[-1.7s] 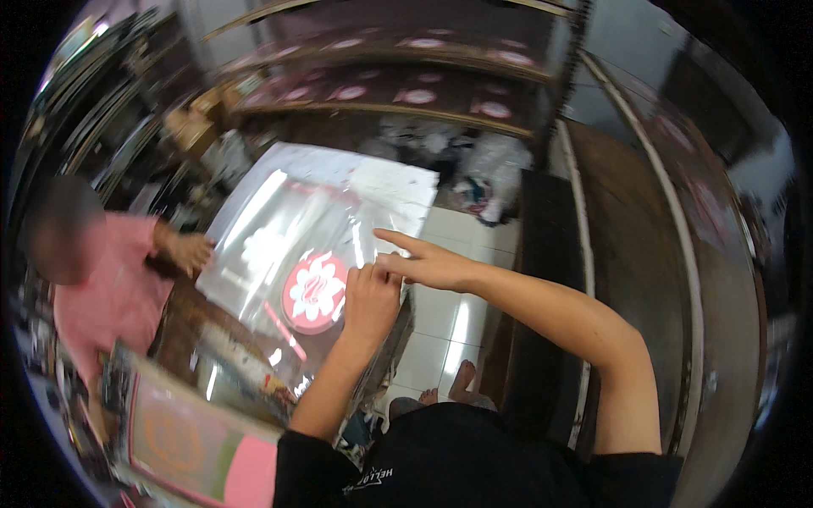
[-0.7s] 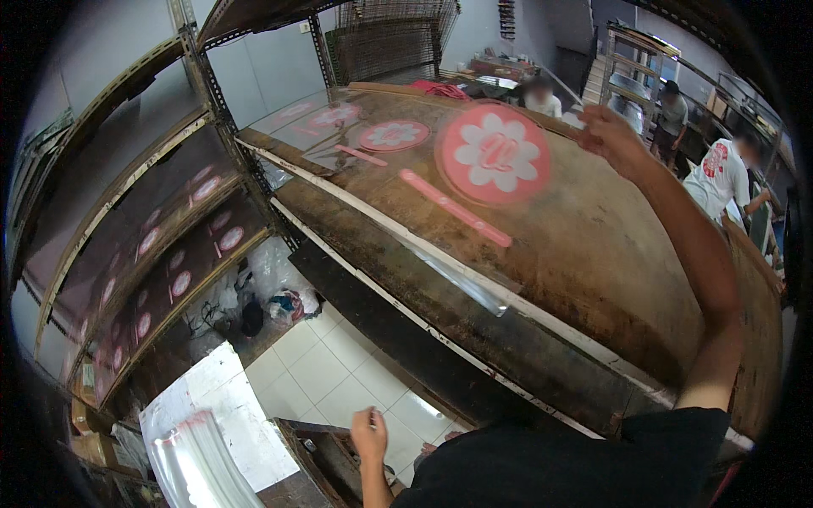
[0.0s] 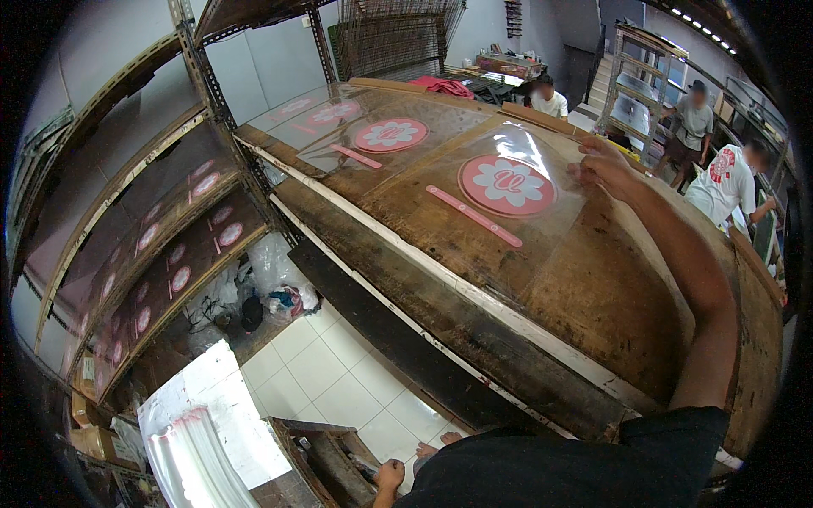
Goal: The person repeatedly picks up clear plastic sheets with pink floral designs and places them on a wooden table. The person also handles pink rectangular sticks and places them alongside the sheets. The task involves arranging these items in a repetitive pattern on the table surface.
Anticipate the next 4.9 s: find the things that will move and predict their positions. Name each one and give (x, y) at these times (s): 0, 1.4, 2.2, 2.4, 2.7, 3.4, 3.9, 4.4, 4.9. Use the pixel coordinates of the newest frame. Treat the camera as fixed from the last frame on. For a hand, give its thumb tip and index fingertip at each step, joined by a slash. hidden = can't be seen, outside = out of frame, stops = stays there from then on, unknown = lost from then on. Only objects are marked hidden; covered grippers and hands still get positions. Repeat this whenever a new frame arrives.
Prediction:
left hand: (400, 463)/(398, 463) (407, 465)/(405, 467) (409, 469)/(407, 470) (411, 467)/(410, 469) (411, 469)/(410, 471) (418, 474)/(416, 476) (404, 464)/(401, 460) (332, 501)/(317, 498) (235, 500)/(215, 494)
right hand: (584, 162)/(582, 141) (573, 155)/(568, 139) (579, 162)/(580, 142) (574, 184)/(577, 169) (577, 186)/(577, 177) (574, 185)/(574, 177) (544, 108)/(534, 88) outside/(177, 506) (331, 449)/(317, 437)

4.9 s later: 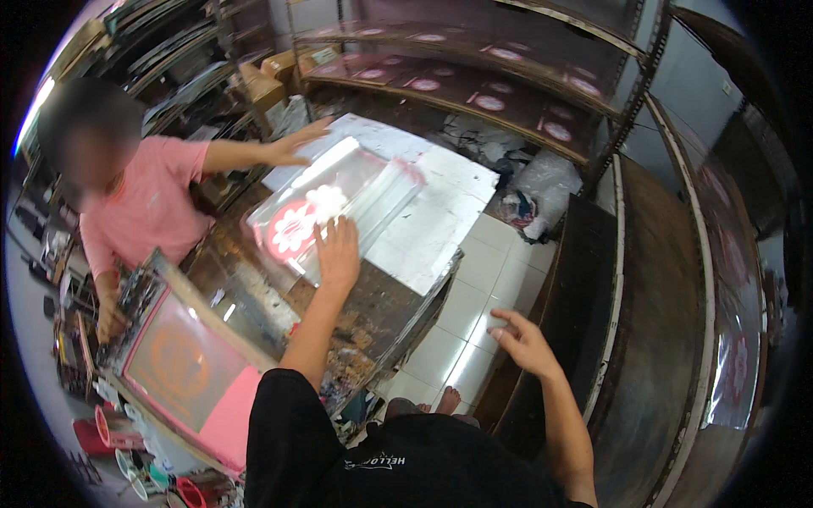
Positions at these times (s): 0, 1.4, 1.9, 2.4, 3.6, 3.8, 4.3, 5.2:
clear plastic sheet with pink flower print: (292, 230) (733, 447) outside (683, 496) (692, 488) (693, 489) stops
left hand: (351, 246)/(347, 223) (515, 344)/(522, 308) (448, 418)/(446, 414) (432, 413)/(428, 408) (427, 424)/(422, 419) (426, 424)/(422, 419) (421, 425)/(417, 420) (421, 427)/(417, 423)

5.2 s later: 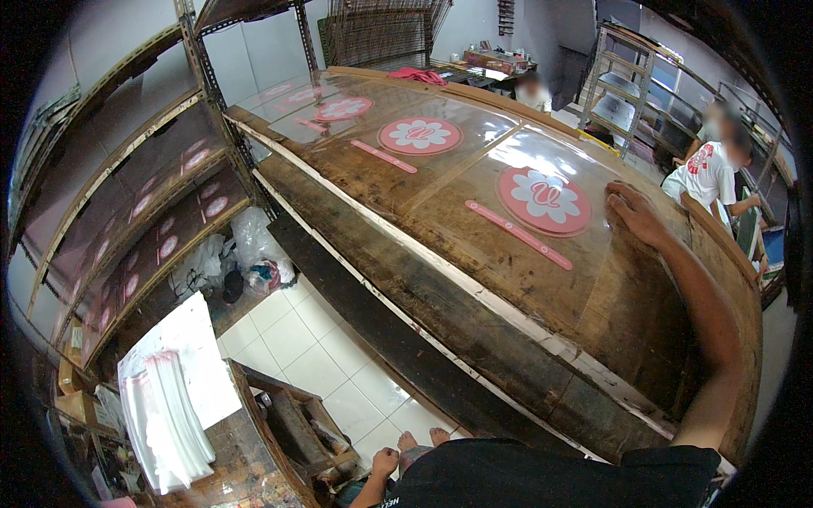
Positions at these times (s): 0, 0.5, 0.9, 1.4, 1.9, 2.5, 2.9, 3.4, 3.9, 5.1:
clear plastic sheet with pink flower print: (544, 199) (541, 198) (540, 197) (513, 189) stops
clear plastic sheet with pink flower print: hidden hidden hidden hidden hidden (125, 466) (125, 466) (157, 434) (150, 386) (599, 223)
left hand: (396, 452)/(394, 453) (398, 451)/(395, 453) (398, 452)/(395, 453) (400, 452)/(397, 455) (374, 424)/(371, 423) (283, 430)/(277, 422) (216, 437)/(186, 430) (191, 403)/(184, 398) (223, 371)/(218, 368) (277, 373)/(267, 356)
right hand: (613, 199)/(611, 188) (613, 199)/(611, 187) (611, 195)/(611, 182) (615, 196)/(615, 181) (593, 122)/(593, 96) (123, 342)/(98, 318) (240, 355)/(232, 349) (327, 374)/(326, 374) (235, 377)/(222, 360) (723, 147)/(709, 117)

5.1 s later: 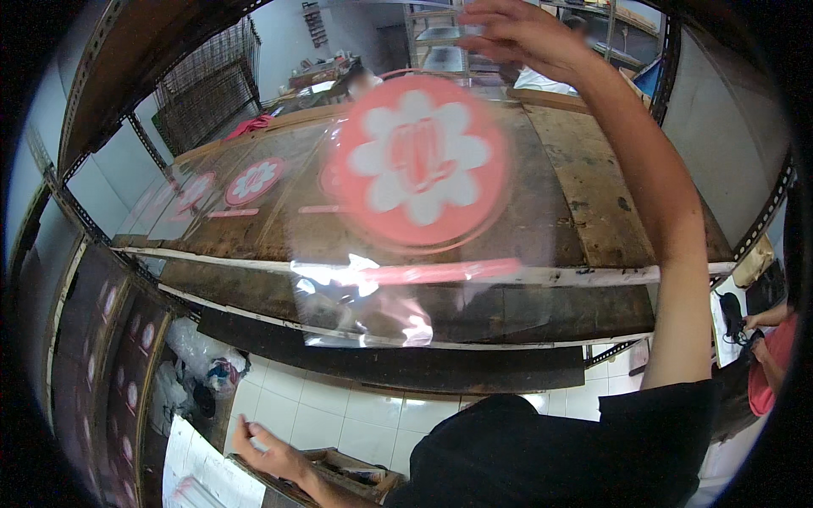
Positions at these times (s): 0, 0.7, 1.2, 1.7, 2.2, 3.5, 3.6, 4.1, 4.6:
clear plastic sheet with pink flower print: (417, 159) (527, 183) (516, 174) (515, 175) (514, 174) (520, 168) stops
left hand: (252, 426)/(238, 418) (423, 440)/(422, 442) (425, 444)/(424, 446) (425, 447)/(424, 450) (424, 449)/(424, 452) (311, 453)/(301, 452) (276, 475)/(265, 478) outside (201, 477)/(189, 472)
right hand: (483, 27)/(465, 14) (559, 128)/(549, 113) (544, 120)/(532, 107) (544, 121)/(532, 108) (552, 117)/(542, 102) (241, 164)/(212, 152) (161, 284)/(132, 283) (166, 465)/(151, 467) (209, 465)/(195, 458)

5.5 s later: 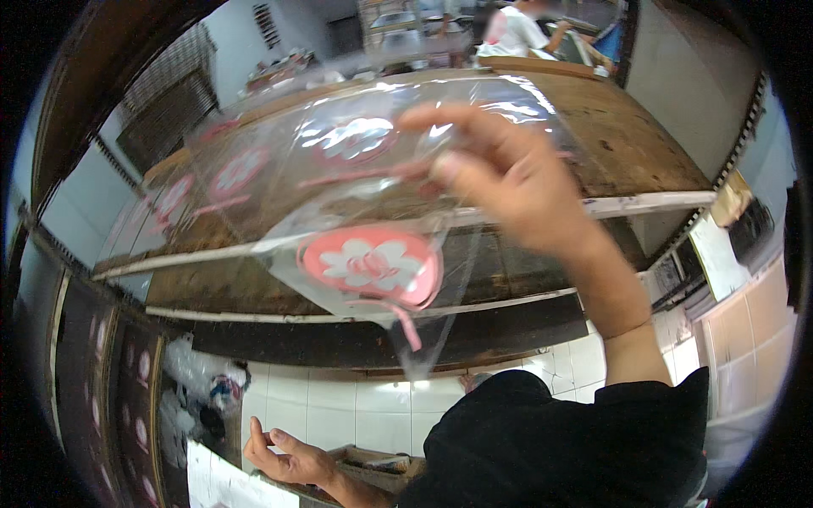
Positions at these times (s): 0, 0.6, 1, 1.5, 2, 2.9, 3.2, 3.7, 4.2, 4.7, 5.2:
clear plastic sheet with pink flower print: (371, 265) (653, 114) (629, 130) (625, 124) (626, 126) (508, 131) stops
left hand: (268, 432)/(248, 420) (420, 355)/(416, 354) (468, 407)/(465, 413) (466, 395)/(468, 399) (473, 400)/(472, 405) (473, 401)/(476, 407) (475, 400)/(476, 405) (484, 413)/(486, 417) (490, 403)/(487, 407) (483, 407)/(480, 410) (461, 446)/(463, 447)
right hand: (441, 171)/(409, 128) (656, 63)/(646, 52) (623, 105)/(611, 94) (611, 101)/(595, 89) (608, 100)/(597, 92) (588, 85)/(574, 77) (540, 86)/(523, 82) (526, 89)/(513, 85) (498, 65)/(477, 56) (246, 312)/(204, 328) (318, 391)/(291, 389)

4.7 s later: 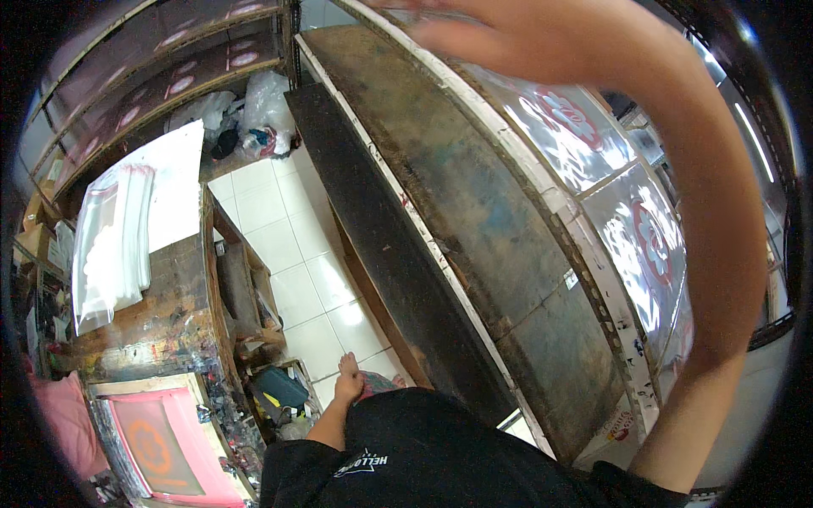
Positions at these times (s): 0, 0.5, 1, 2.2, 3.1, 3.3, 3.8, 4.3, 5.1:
left hand: (360, 373)/(355, 371) (312, 365)/(311, 368) (298, 355)/(299, 358) (312, 349)/(309, 351) (308, 362)/(305, 364) (312, 365)/(310, 367) (319, 376)/(316, 378) (324, 378)/(320, 381) (326, 379)/(325, 383)
right hand: (450, 32)/(400, 15) (336, 184)/(326, 159) (473, 240)/(485, 229) (477, 238)/(490, 229) stops

